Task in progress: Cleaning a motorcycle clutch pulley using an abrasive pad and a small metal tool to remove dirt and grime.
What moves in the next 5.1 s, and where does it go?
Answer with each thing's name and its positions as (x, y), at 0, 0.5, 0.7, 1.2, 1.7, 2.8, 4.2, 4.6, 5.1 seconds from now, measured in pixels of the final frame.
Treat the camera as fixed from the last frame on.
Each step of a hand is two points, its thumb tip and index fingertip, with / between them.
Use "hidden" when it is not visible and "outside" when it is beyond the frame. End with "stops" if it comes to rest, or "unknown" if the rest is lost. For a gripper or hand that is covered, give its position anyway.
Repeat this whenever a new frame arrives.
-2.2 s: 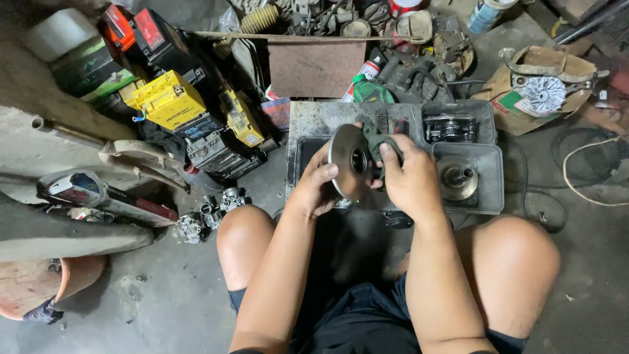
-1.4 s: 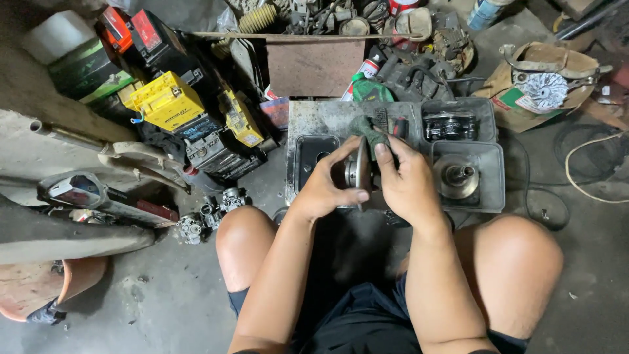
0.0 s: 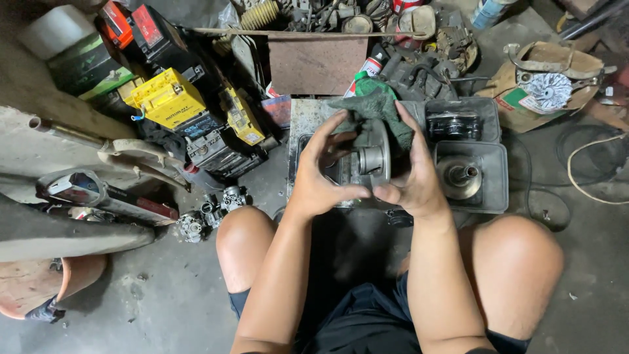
round metal clutch pulley half: (376, 159) (359, 160) (347, 160) (352, 180) (356, 174) (348, 165) (341, 164) (352, 174) (351, 171)
dark green abrasive pad: (374, 115) (374, 131) (366, 138) (367, 140) (379, 147) (374, 157) (372, 157) (387, 149) (380, 149)
left hand: (374, 201)/(346, 116) (353, 180)/(361, 126) (343, 172)/(352, 128) (367, 194)/(376, 149) (346, 208)/(371, 151) (357, 192)/(353, 133) (339, 198)/(347, 134) (342, 207)/(362, 156) (351, 206)/(359, 142)
right hand: (376, 195)/(402, 101) (340, 204)/(381, 111) (344, 192)/(358, 125) (363, 168)/(350, 133) (377, 154)/(374, 130) (374, 177)/(366, 164) (365, 185)/(361, 164) (379, 156)/(379, 130) (372, 164)/(369, 142)

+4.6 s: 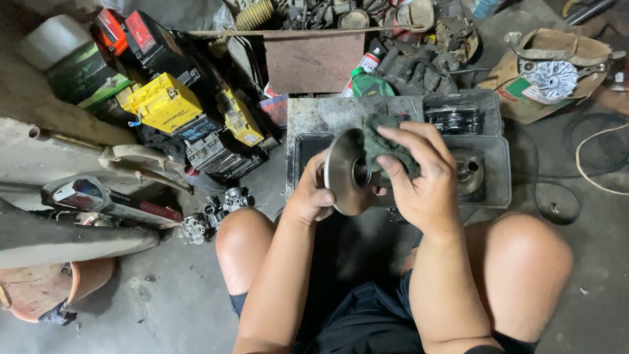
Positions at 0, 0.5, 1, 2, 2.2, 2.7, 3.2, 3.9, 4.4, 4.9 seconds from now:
round metal clutch pulley half: (351, 172) (350, 169) (333, 153) (355, 173) (363, 178) (366, 183) (343, 155) (326, 146) (326, 152) (326, 155)
dark green abrasive pad: (385, 147) (379, 147) (370, 150) (390, 155) (388, 157) (391, 151) (381, 159) (367, 150) (369, 145) (372, 150)
left hand: (340, 206)/(361, 154) (349, 205)/(358, 140) (324, 190)/(338, 119) (348, 217)/(364, 137) (368, 226)/(374, 140) (370, 228)/(376, 150) (334, 180)/(340, 116) (306, 150)/(321, 124) (276, 143)/(322, 132) (276, 129)/(336, 133)
right hand: (378, 153)/(377, 127) (372, 162)/(368, 140) (366, 181)/(358, 161) (380, 164)/(378, 144) (384, 157)/(379, 137) (383, 155)/(377, 134) (377, 175)/(373, 159) (365, 184)/(360, 158) (369, 180)/(366, 160) (359, 168)/(367, 161)

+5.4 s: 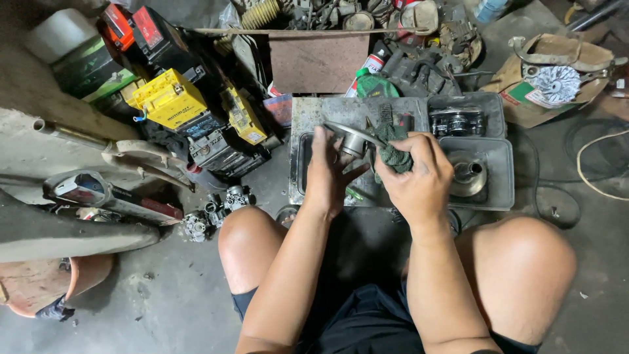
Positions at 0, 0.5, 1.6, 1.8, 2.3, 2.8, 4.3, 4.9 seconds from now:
round metal clutch pulley half: (354, 140) (333, 142) (339, 151) (350, 160) (363, 172) (363, 177) (365, 154) (364, 171)
dark green abrasive pad: (392, 147) (378, 145) (377, 168) (386, 169) (386, 149) (391, 144) (399, 132) (396, 137)
left hand: (315, 126)/(331, 134) (310, 152)/(336, 110) (343, 187)/(339, 111) (345, 202)/(358, 119) (368, 212)/(372, 137) (360, 205)/(375, 154) (316, 140)/(337, 128) (357, 174)/(356, 132)
right hand: (383, 146)/(395, 149) (371, 164)/(375, 153) (362, 201)/(363, 173) (371, 186)/(372, 160) (379, 163)/(374, 137) (387, 151)/(380, 131) (399, 143)/(392, 131) (402, 144)/(411, 120)

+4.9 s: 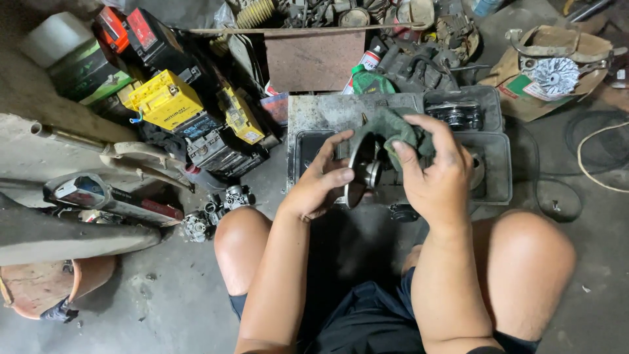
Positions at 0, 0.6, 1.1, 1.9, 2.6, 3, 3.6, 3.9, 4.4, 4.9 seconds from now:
round metal clutch pulley half: (361, 170) (355, 157) (371, 165) (359, 167) (362, 164) (360, 167) (370, 172) (370, 171) (358, 169) (351, 173)
dark green abrasive pad: (391, 136) (379, 165) (394, 151) (383, 165) (389, 166) (383, 168) (391, 191) (393, 168) (379, 178) (374, 192)
left hand: (353, 173)/(353, 131) (357, 162)/(352, 133) (380, 195)/(365, 134) (364, 183)/(358, 134) (371, 191)/(358, 128) (364, 186)/(360, 134) (384, 213)/(367, 126) (386, 213)/(364, 125) (354, 193)/(359, 131) (331, 159)/(357, 159)
right hand: (397, 143)/(405, 119) (367, 178)/(361, 149) (379, 148)/(377, 125) (380, 177)/(364, 146) (392, 147)/(385, 135) (366, 182)/(367, 151) (377, 171)/(380, 151) (380, 178)/(376, 153) (377, 187)/(360, 159) (366, 190)/(355, 157)

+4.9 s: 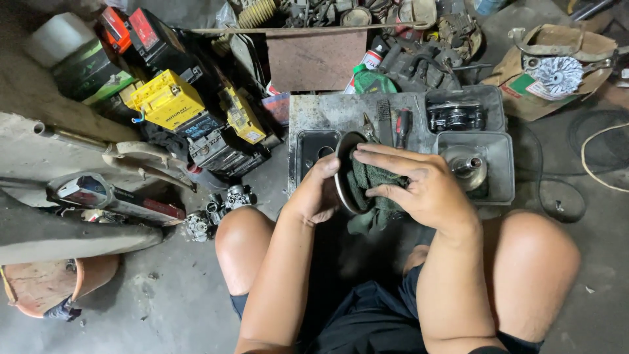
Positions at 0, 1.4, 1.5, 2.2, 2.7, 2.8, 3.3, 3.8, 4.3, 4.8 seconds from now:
round metal clutch pulley half: (352, 173) (358, 172) (353, 170) (353, 172) (360, 196) (362, 193) (358, 170) (354, 160) (377, 170) (368, 162)
dark green abrasive pad: (375, 192) (392, 170) (402, 158) (397, 172) (382, 179) (393, 179) (399, 174) (379, 207) (392, 196) (386, 189)
left hand: (332, 159)/(358, 159) (353, 203)/(363, 129) (340, 195)/(360, 130) (332, 184)/(361, 138) (357, 185)/(381, 180) (355, 192)/(380, 181) (341, 172)/(370, 146) (350, 177)/(360, 133) (391, 216)/(377, 130) (383, 202)/(357, 121)
right hand: (367, 190)/(356, 157) (389, 168)/(385, 152) (405, 158)/(395, 141) (398, 155)/(400, 142) (375, 173)/(378, 170) (384, 165)/(388, 162) (388, 177)/(381, 165) (374, 195)/(365, 185) (387, 165)/(389, 156) (396, 174)/(382, 165)

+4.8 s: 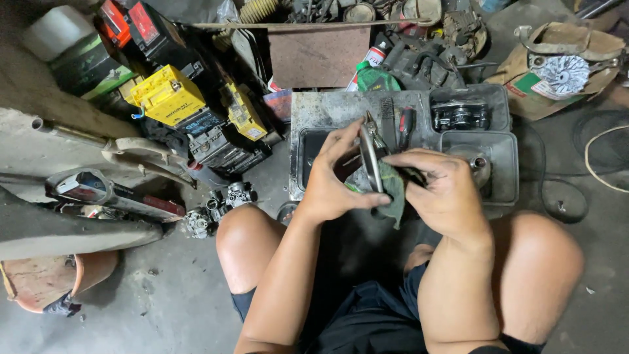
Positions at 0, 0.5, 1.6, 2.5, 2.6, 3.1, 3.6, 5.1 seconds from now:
round metal clutch pulley half: (371, 162) (350, 167) (373, 174) (364, 186) (365, 181) (350, 156) (338, 144) (365, 178)
dark green abrasive pad: (389, 190) (386, 193) (406, 173) (384, 161) (386, 155) (389, 184) (375, 167) (399, 144)
left hand: (386, 202)/(361, 121) (338, 207)/(358, 121) (384, 222)/(368, 131) (344, 217)/(372, 150) (352, 214)/(372, 139) (339, 173)/(350, 124) (325, 141)/(336, 135) (345, 210)/(381, 143)
right hand: (399, 175)/(385, 166) (377, 188)/(374, 184) (391, 178)/(400, 163) (382, 151)/(380, 151) (387, 150)/(379, 146) (388, 167)/(377, 159) (363, 172)/(361, 149) (405, 148)/(403, 132)

